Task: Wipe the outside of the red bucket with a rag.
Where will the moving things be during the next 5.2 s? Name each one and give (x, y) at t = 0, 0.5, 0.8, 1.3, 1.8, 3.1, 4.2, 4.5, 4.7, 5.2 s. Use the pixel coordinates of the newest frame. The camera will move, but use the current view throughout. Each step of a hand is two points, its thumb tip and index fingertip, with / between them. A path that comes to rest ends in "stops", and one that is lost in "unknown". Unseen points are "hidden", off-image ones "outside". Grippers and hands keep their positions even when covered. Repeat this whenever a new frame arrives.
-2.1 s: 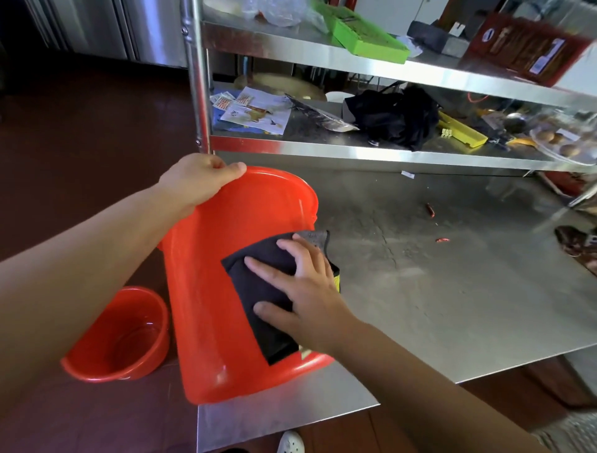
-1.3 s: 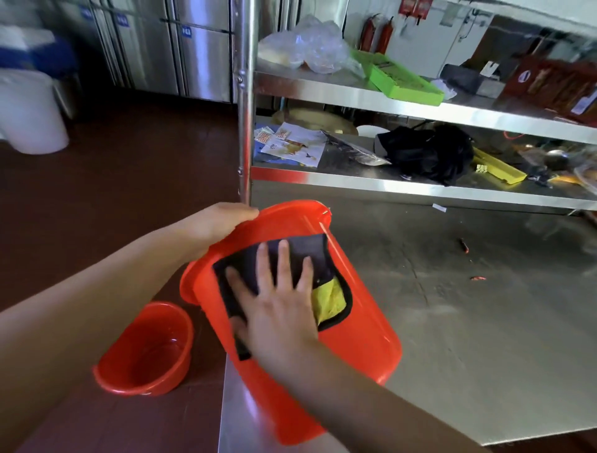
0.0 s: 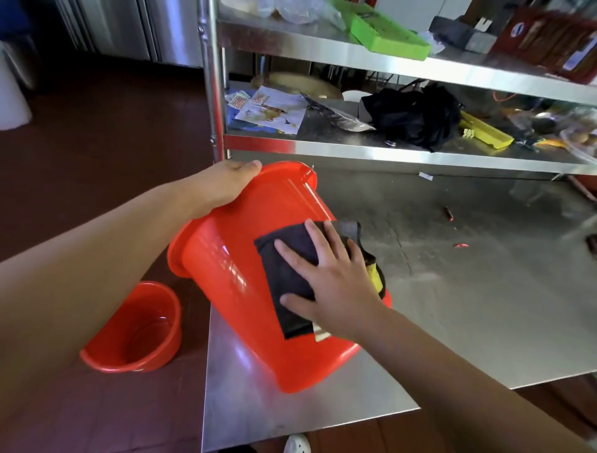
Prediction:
red plastic bucket: (278, 273) (273, 278) (272, 278) (271, 280) (270, 275) (255, 284) (246, 278) (282, 286) (280, 283) (269, 266)
dark gray and yellow rag: (312, 276) (304, 258) (340, 313) (268, 214) (328, 312) (269, 226) (257, 207) (289, 224) (305, 283) (290, 285)
left hand: (260, 158)/(265, 174) (244, 177)/(241, 196) (240, 175)/(246, 182) (228, 168)/(211, 195) (242, 165)/(232, 186) (231, 166)/(226, 179) (227, 154)/(227, 163) (244, 173)/(247, 183) (243, 175)/(250, 182) (265, 155)/(265, 159)
right hand: (282, 296)/(278, 240) (287, 272)/(279, 222) (325, 337)/(314, 283) (249, 219)/(242, 180) (318, 338)/(302, 287) (251, 234)/(243, 198) (235, 207)/(235, 173) (263, 231)/(259, 195) (288, 295)/(279, 253) (269, 298)/(260, 254)

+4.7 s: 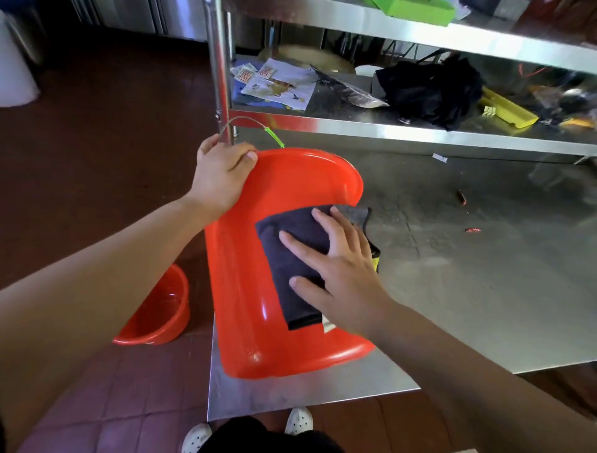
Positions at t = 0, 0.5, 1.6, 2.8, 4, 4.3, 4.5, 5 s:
red plastic bucket: (285, 263) (274, 246) (262, 254) (261, 280) (284, 278) (285, 273) (294, 266) (283, 269)
dark gray and yellow rag: (310, 263) (294, 265) (277, 195) (314, 212) (343, 227) (338, 242) (337, 283) (347, 287)
left hand: (247, 150)/(255, 158) (270, 130)/(270, 135) (204, 141)/(216, 157) (191, 164)/(198, 202) (262, 182)/(245, 189) (282, 174)/(260, 185) (307, 166)/(282, 174) (271, 178)/(252, 189)
right hand: (292, 276)/(283, 233) (272, 277)/(264, 233) (265, 199)/(257, 163) (307, 207)/(303, 184) (334, 222)/(334, 196) (324, 240)/(334, 200) (293, 298)/(302, 244) (329, 291)/(337, 240)

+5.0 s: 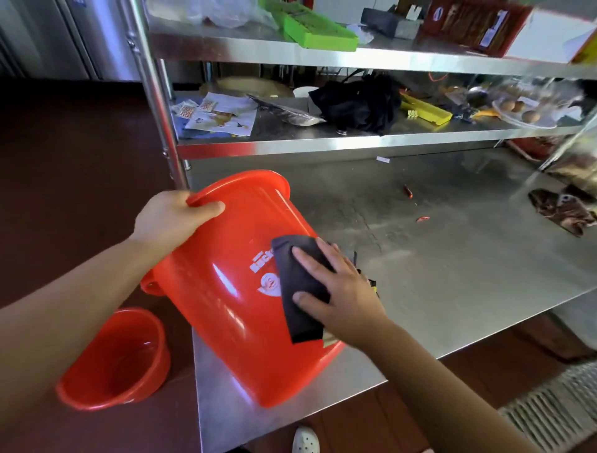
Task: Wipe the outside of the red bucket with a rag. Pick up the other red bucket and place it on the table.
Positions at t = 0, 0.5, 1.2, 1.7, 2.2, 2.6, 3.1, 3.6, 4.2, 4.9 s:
red plastic bucket: (250, 285) (232, 309) (233, 295) (252, 269) (254, 279) (257, 282) (255, 286) (231, 316) outside outside
dark gray and yellow rag: (310, 288) (327, 294) (294, 308) (246, 264) (246, 296) (239, 251) (308, 240) (332, 249) (115, 374) outside
left hand: (223, 202)/(208, 215) (161, 237)/(154, 249) (159, 274)/(165, 280) (177, 312)/(180, 307) (189, 193)/(198, 219) (173, 219)/(198, 234) (183, 224)/(200, 244) (174, 300)/(151, 287) outside outside
right hand: (295, 295)/(294, 247) (315, 271)/(310, 264) (258, 326)/(268, 271) (196, 280)/(206, 231) (210, 324)/(202, 271) (191, 254)/(205, 211) (293, 231)/(294, 208) (328, 237)/(325, 232) (97, 368)/(94, 351) (27, 451)/(30, 440)

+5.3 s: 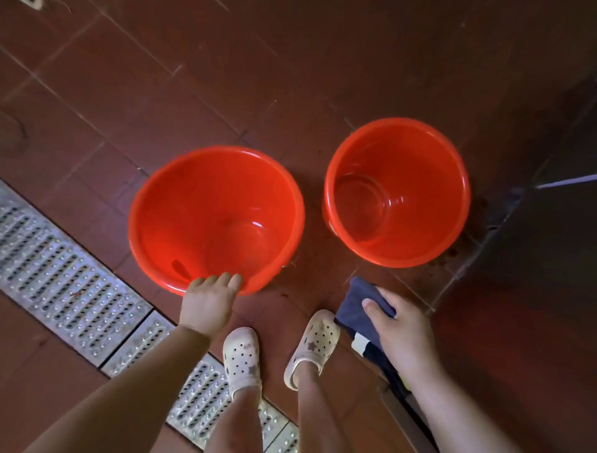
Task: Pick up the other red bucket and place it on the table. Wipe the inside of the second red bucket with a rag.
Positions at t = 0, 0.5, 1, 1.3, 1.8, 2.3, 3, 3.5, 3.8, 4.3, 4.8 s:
red plastic bucket: (217, 220) (240, 232) stops
red plastic bucket: (396, 192) (396, 192) (399, 191) (415, 197) hidden hidden hidden hidden hidden hidden hidden
dark gray and yellow rag: (362, 318) (383, 294) (413, 287) (444, 297) hidden hidden hidden hidden hidden outside hidden
left hand: (225, 295)/(228, 292) (274, 291)/(262, 264) (352, 223)/(328, 223) (356, 227)/(347, 223) unknown
right hand: (366, 302)/(362, 289) (384, 280)/(382, 268) (416, 277)/(416, 262) (446, 287)/(446, 271) unknown

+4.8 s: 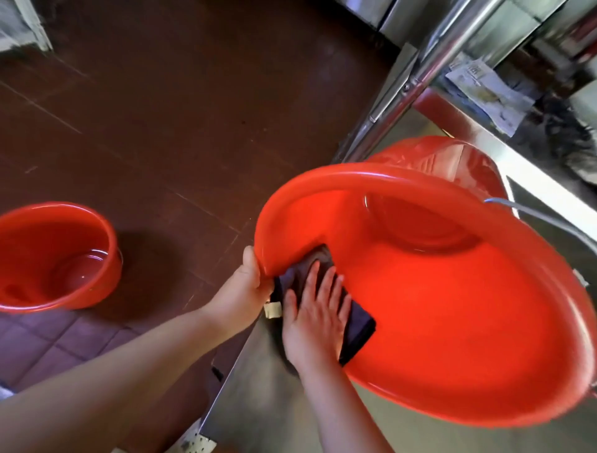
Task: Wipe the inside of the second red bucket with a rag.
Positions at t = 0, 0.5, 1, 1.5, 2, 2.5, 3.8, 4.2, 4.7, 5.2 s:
red plastic bucket: (424, 280) (441, 282) (449, 298) (458, 303) (456, 317) (458, 315) (424, 301) (428, 304) (410, 289) (417, 294)
dark gray and yellow rag: (317, 308) (375, 267) (334, 304) (384, 273) (337, 309) (386, 277) (369, 278) (339, 290) (381, 279) (337, 283)
left hand: (264, 283)/(260, 268) (291, 222)/(285, 201) (294, 280)/(292, 265) (307, 245)/(308, 231) (294, 290)/(290, 277) (307, 263)/(308, 240) (274, 277)/(280, 270) (283, 241)/(283, 234) (268, 262)/(277, 252) (278, 237)/(279, 228)
right hand: (290, 292)/(315, 270) (354, 246)/(378, 231) (313, 282)/(339, 266) (367, 251)/(388, 237) (316, 286)/(345, 266) (368, 252)/(387, 240) (351, 254)/(376, 243) (318, 271)/(348, 249) (358, 257)/(382, 245) (316, 266)/(346, 246)

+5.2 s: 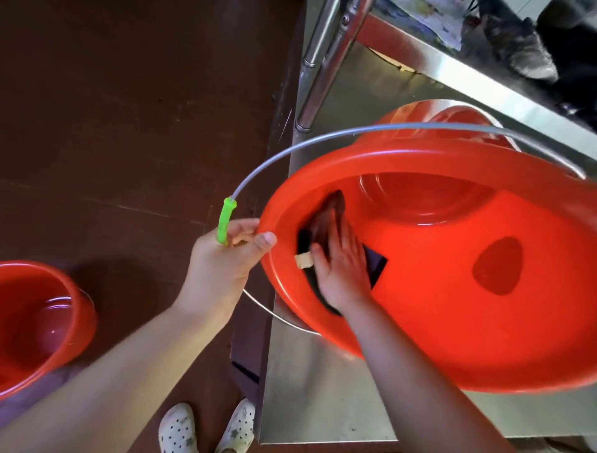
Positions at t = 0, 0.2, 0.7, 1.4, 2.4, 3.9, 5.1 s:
red plastic bucket: (434, 250) (419, 262) (423, 264) (416, 260) (413, 234) (418, 240) (424, 237)
dark gray and yellow rag: (338, 254) (375, 236) (320, 278) (363, 231) (365, 224) (310, 287) (330, 254)
left hand: (274, 237)/(268, 225) (288, 220)/(273, 198) (271, 246)/(257, 241) (295, 237)/(282, 194) (298, 213)/(268, 166) (278, 244)/(288, 239) (280, 232)/(271, 237)
right hand: (313, 245)/(334, 213) (350, 222)/(366, 199) (286, 276)/(315, 236) (340, 216)/(357, 193) (340, 213)/(354, 189) (275, 294)/(302, 249) (301, 256)/(320, 217)

